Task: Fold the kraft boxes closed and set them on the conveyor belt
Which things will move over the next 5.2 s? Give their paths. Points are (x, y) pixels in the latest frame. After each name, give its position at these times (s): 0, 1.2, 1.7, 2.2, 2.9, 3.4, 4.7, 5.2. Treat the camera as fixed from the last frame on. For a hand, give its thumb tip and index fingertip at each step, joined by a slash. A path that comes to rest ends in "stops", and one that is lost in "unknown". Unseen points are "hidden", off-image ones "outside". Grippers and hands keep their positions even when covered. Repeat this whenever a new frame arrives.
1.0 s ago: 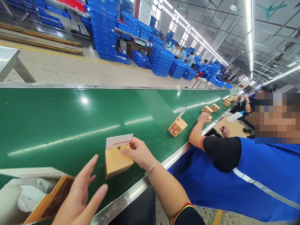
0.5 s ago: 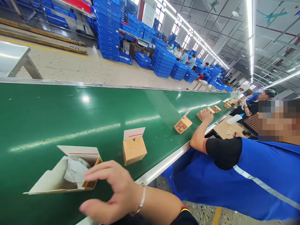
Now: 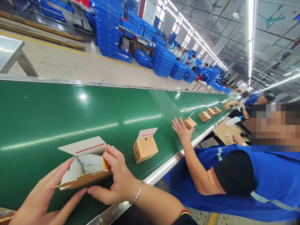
kraft box with white flap: (86, 170) (140, 141) (149, 139) (186, 126) stops
kraft box with white flap: hidden (58, 179) (58, 179) (58, 179) (113, 154) (127, 147) (148, 140) (170, 132)
right hand: (83, 201)/(101, 154) (142, 140)/(139, 142) (145, 136)/(147, 129) (146, 151)/(147, 141) (102, 176)/(110, 156) (136, 182)/(130, 175) (152, 135)/(153, 129) (109, 172)/(106, 150)

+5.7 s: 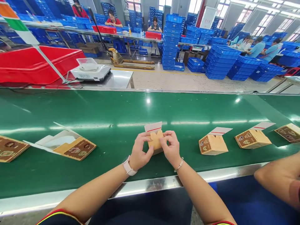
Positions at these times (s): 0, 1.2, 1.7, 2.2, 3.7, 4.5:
kraft box with white flap: (156, 141) (221, 140) stops
kraft box with white flap: (71, 147) (71, 147) (107, 148) (125, 144) (172, 138) (189, 137)
kraft box with white flap: (10, 149) (10, 149) (10, 149) (10, 149) (92, 140) (138, 146)
right hand: (160, 137)/(162, 141) (111, 174)/(118, 153) (105, 159)/(111, 143) (124, 139)/(134, 130) (169, 145)/(169, 138) (147, 145)/(149, 144)

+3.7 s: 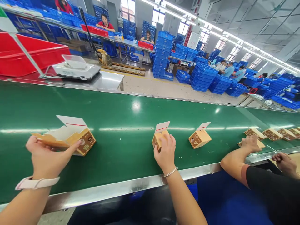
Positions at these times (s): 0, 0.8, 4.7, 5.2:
kraft box with white flap: (161, 139) (176, 137) hidden hidden
kraft box with white flap: (76, 139) (128, 144) hidden hidden
left hand: (82, 139)/(46, 132) (127, 146)/(124, 141) unknown
right hand: (157, 146)/(157, 139) (136, 145)/(138, 145) unknown

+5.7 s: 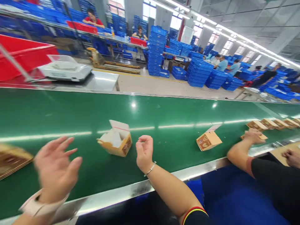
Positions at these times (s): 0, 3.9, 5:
kraft box with white flap: hidden (118, 141) (145, 139)
left hand: (83, 152)/(61, 135) (104, 147)/(108, 133) (147, 135)/(142, 129)
right hand: (138, 143)/(140, 140) (120, 159)/(130, 140) (149, 135)/(152, 129)

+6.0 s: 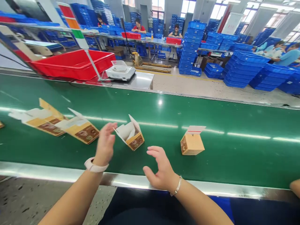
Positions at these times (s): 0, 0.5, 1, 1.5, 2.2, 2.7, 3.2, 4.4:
kraft box with white flap: (132, 136) (140, 138) (152, 141) (160, 145) (174, 142) (181, 148) (195, 147) (195, 147)
kraft box with white flap: (82, 130) (82, 130) (82, 130) (82, 130) (82, 130) (131, 135) (141, 137) (164, 139)
left hand: (112, 134)/(113, 124) (136, 144)/(140, 139) (150, 134)/(145, 129) (165, 139)/(163, 133) (119, 139)/(101, 126) (134, 143)/(121, 126) (138, 145)/(142, 135) (116, 134)/(107, 123)
right hand: (145, 169)/(145, 154) (139, 146)/(137, 138) (153, 136)/(157, 131) (159, 139)/(160, 135) (156, 155)/(161, 140) (169, 162)/(177, 144) (145, 148)/(142, 135) (144, 167)/(149, 152)

